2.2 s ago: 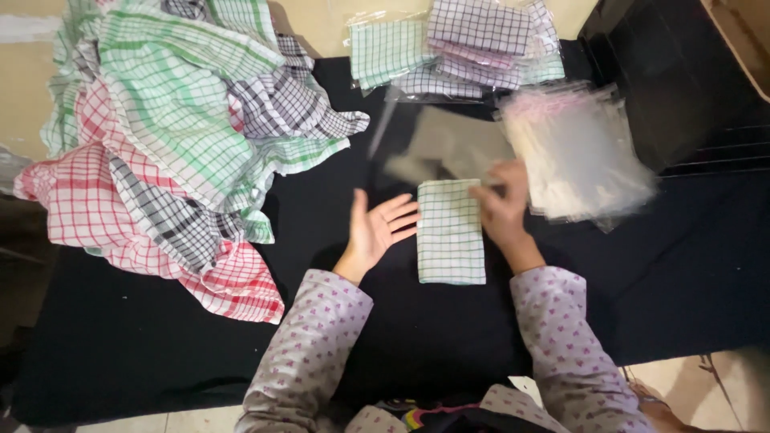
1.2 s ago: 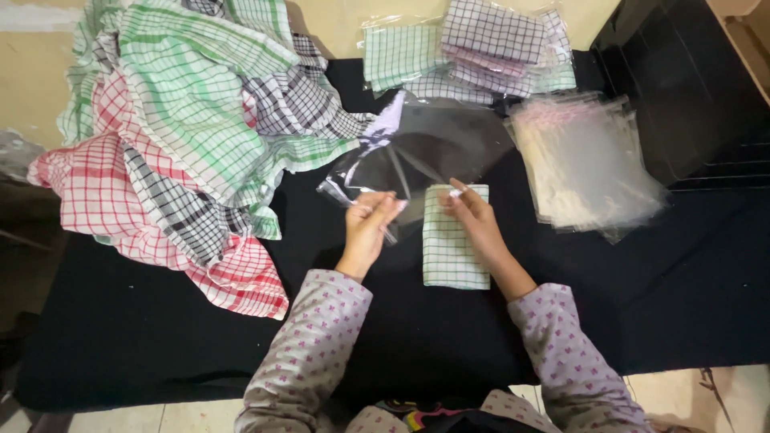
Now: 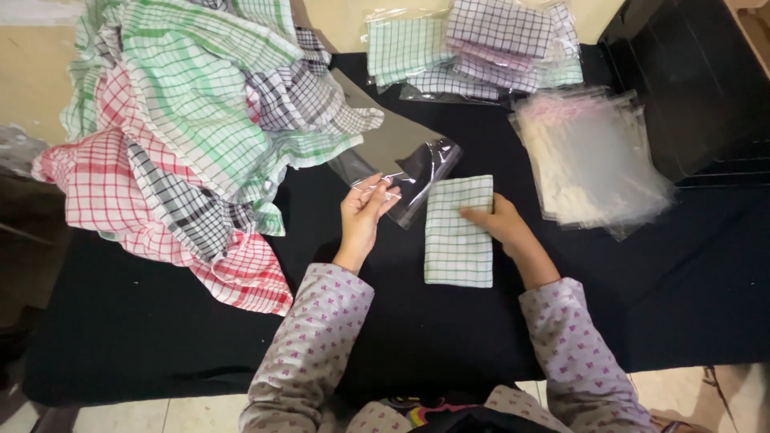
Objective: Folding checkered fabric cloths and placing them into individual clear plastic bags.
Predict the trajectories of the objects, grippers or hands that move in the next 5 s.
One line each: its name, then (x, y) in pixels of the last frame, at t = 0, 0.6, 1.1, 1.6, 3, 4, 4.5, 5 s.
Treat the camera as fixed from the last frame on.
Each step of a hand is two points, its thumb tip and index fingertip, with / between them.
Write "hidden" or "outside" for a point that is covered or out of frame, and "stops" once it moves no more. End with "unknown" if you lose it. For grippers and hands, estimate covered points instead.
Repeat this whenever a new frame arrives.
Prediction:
folded green checkered cloth: (458, 231) (461, 232) (451, 235) (448, 236) (440, 245) (428, 191) (424, 190) (408, 193)
clear plastic bag: (387, 147) (389, 145) (390, 145) (395, 146) (422, 189) (376, 167) (386, 186) (404, 199)
left hand: (383, 188)/(380, 175) (381, 189)/(380, 179) (397, 201)/(401, 190) (420, 213)/(412, 172) (425, 207)/(420, 193) (392, 188)/(386, 175) (411, 195)/(424, 189) (440, 208)/(456, 215)
right hand: (454, 210)/(477, 197) (475, 199)/(471, 187) (465, 203)/(460, 191) (471, 193)/(457, 185) (444, 211)/(443, 207) (470, 195)/(468, 186) (466, 199)/(478, 179) (453, 206)/(468, 190)

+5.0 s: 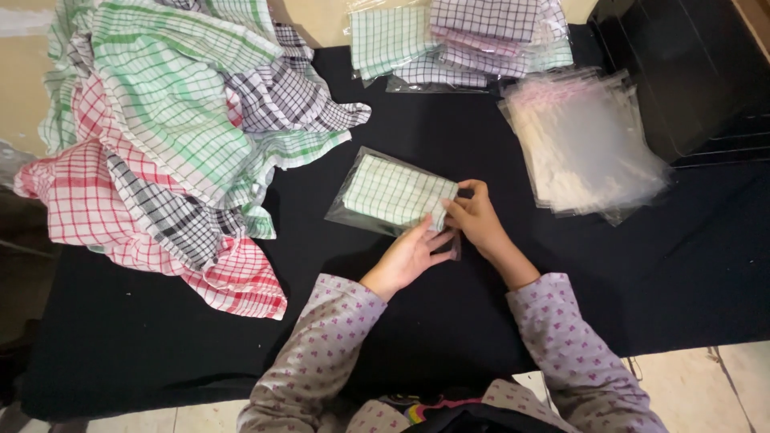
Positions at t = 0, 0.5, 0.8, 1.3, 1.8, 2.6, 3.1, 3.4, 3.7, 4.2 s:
folded green checkered cloth: (398, 192) (400, 191) (394, 191) (422, 208) (418, 210) (402, 174) (445, 175) (404, 32) (364, 61) (364, 61)
clear plastic bag: (395, 198) (402, 197) (398, 203) (430, 215) (424, 213) (414, 175) (452, 179) (417, 37) (371, 64) (371, 64)
left hand: (431, 208)/(449, 213) (441, 224)/(461, 241) (412, 219)/(415, 215) (417, 219)/(413, 214) (401, 210)/(392, 183) (364, 186)/(349, 175) (339, 183)/(324, 172) (331, 186)/(325, 176) (345, 184)/(337, 172) (367, 203)/(356, 183)
right hand: (445, 202)/(460, 186) (449, 196)/(468, 182) (452, 187)/(459, 183) (483, 176)/(486, 169) (443, 210)/(437, 183) (457, 190)/(466, 177) (470, 174)/(480, 165) (446, 42)/(438, 46) (418, 140)/(423, 124) (431, 193)/(429, 171)

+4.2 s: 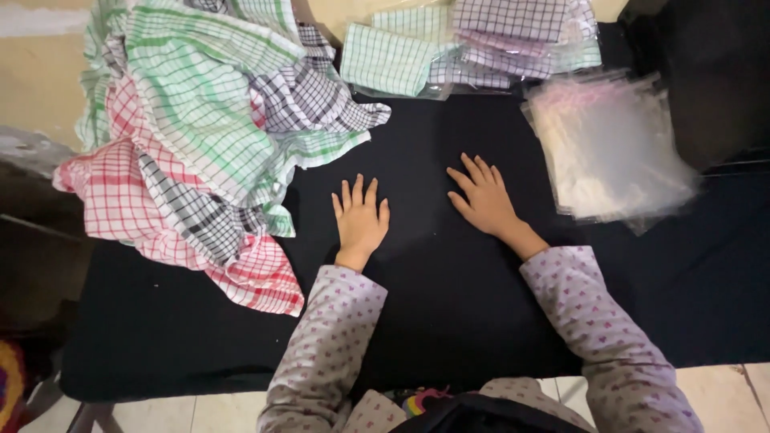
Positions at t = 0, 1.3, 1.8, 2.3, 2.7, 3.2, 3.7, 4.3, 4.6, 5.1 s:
black and white checkered cloth: (307, 102) (327, 114) (353, 142) (376, 157) (383, 173) (387, 175) (421, 201) (429, 203) (429, 210) (431, 201)
crumpled green checkered cloth: (306, 154) (306, 154) (306, 154) (306, 154) (306, 154) (306, 154) (306, 154) (306, 154) (400, 162) (318, 144)
left hand: (385, 201)/(374, 181) (299, 151)/(287, 103) (269, 134)/(249, 80) (275, 147)/(230, 86) (302, 143)/(246, 95) (242, 130)/(233, 98) (232, 141)/(229, 103) (351, 141)/(359, 123) (371, 177)/(376, 157) (266, 121)/(265, 125)
right hand: (449, 193)/(448, 170) (419, 148)/(422, 152) (488, 182)/(489, 190) (548, 207)/(542, 208) (473, 201)/(483, 169) (485, 204)/(471, 200) (556, 239)/(546, 222) (475, 182)/(465, 156) (476, 200)/(474, 191) (498, 185)/(492, 176)

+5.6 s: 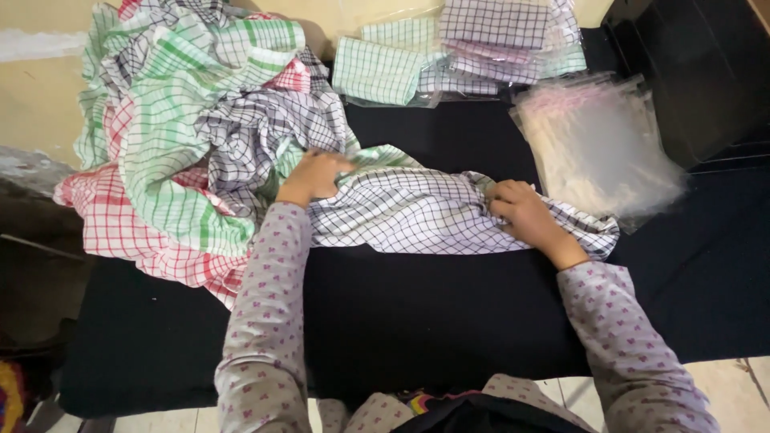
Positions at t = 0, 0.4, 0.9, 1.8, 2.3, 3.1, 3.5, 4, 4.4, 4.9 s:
black and white checkered cloth: (427, 214) (440, 208) (445, 203) (472, 183) (466, 196) (448, 234) (455, 238) (456, 249) (450, 231) (449, 206)
crumpled green checkered cloth: (337, 162) (326, 154) (327, 156) (305, 168) (293, 174) stops
left hand: (330, 186)/(358, 170) (262, 124)/(257, 116) (316, 150)/(320, 158) (342, 190)/(360, 189) (320, 190)/(314, 192) (360, 247)/(334, 244) (416, 182)/(415, 178) (423, 199)/(414, 194) (368, 140)/(376, 131) (310, 108)/(320, 108)
right hand: (496, 222)/(496, 217) (510, 207)/(506, 206) (488, 211)/(497, 200) (510, 191)/(520, 154) (488, 225)/(483, 197) (539, 283)/(520, 274) (507, 223)/(499, 192) (501, 224)/(481, 219) (553, 226)/(551, 218) (582, 145)/(573, 144)

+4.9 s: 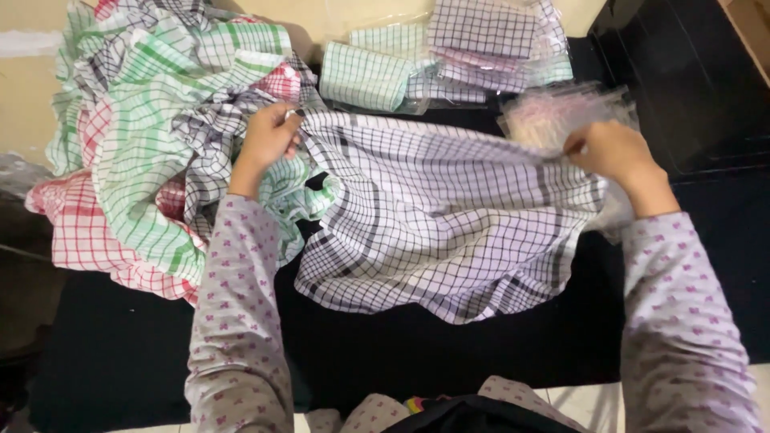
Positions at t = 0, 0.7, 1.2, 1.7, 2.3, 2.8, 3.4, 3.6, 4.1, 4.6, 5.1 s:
black and white checkered cloth: (439, 216) (438, 201) (438, 203) (443, 226) (443, 230) (441, 196) stops
crumpled green checkered cloth: (292, 196) (292, 196) (292, 196) (292, 196) (292, 196) (292, 196) (268, 191) (268, 195) (261, 198) stops
left hand: (297, 116)/(307, 116) (348, 157)/(342, 150) (317, 292)/(320, 281) (293, 309)/(304, 307) (290, 302)/(306, 295) (300, 195)/(306, 188) (268, 229)/(290, 210) (281, 246)/(269, 229) (277, 214)/(275, 211) (299, 196)/(295, 197) (312, 201)/(294, 197)
right hand: (572, 157)/(564, 156) (495, 210)/(492, 202) (524, 321)/(534, 316) (618, 331)/(618, 341) (609, 302)/(598, 291) (563, 201)/(560, 189) (562, 204)/(559, 190) (562, 197)/(565, 191) (558, 200)/(560, 192) (560, 201)/(567, 193) (561, 202)/(566, 195)

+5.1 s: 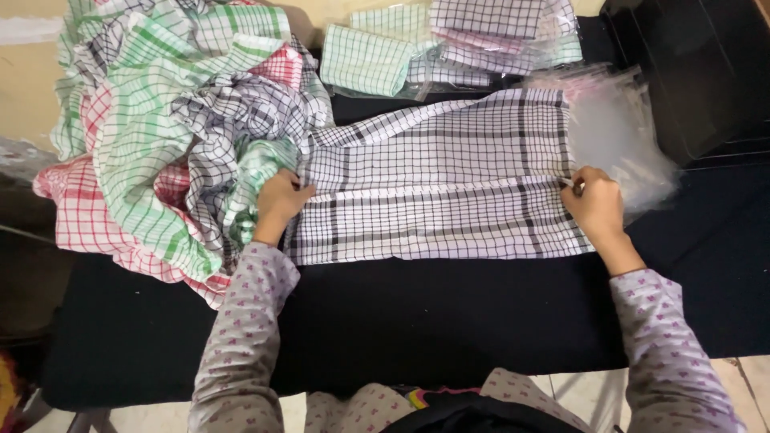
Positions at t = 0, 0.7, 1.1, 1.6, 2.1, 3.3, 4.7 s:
black and white checkered cloth: (440, 184) (441, 184) (442, 179) (441, 178) (442, 178) (454, 203) (454, 213)
left hand: (316, 188)/(299, 184) (303, 215)/(291, 210) (305, 180)/(298, 178) (326, 192)/(320, 193) (365, 216)/(344, 181) (311, 270)/(342, 261) (327, 160)/(330, 162)
right hand: (569, 189)/(574, 182) (580, 182)/(581, 173) (582, 176)/(583, 168) (546, 176)/(555, 161) (492, 207)/(500, 176) (624, 277)/(574, 255) (565, 158)/(561, 151)

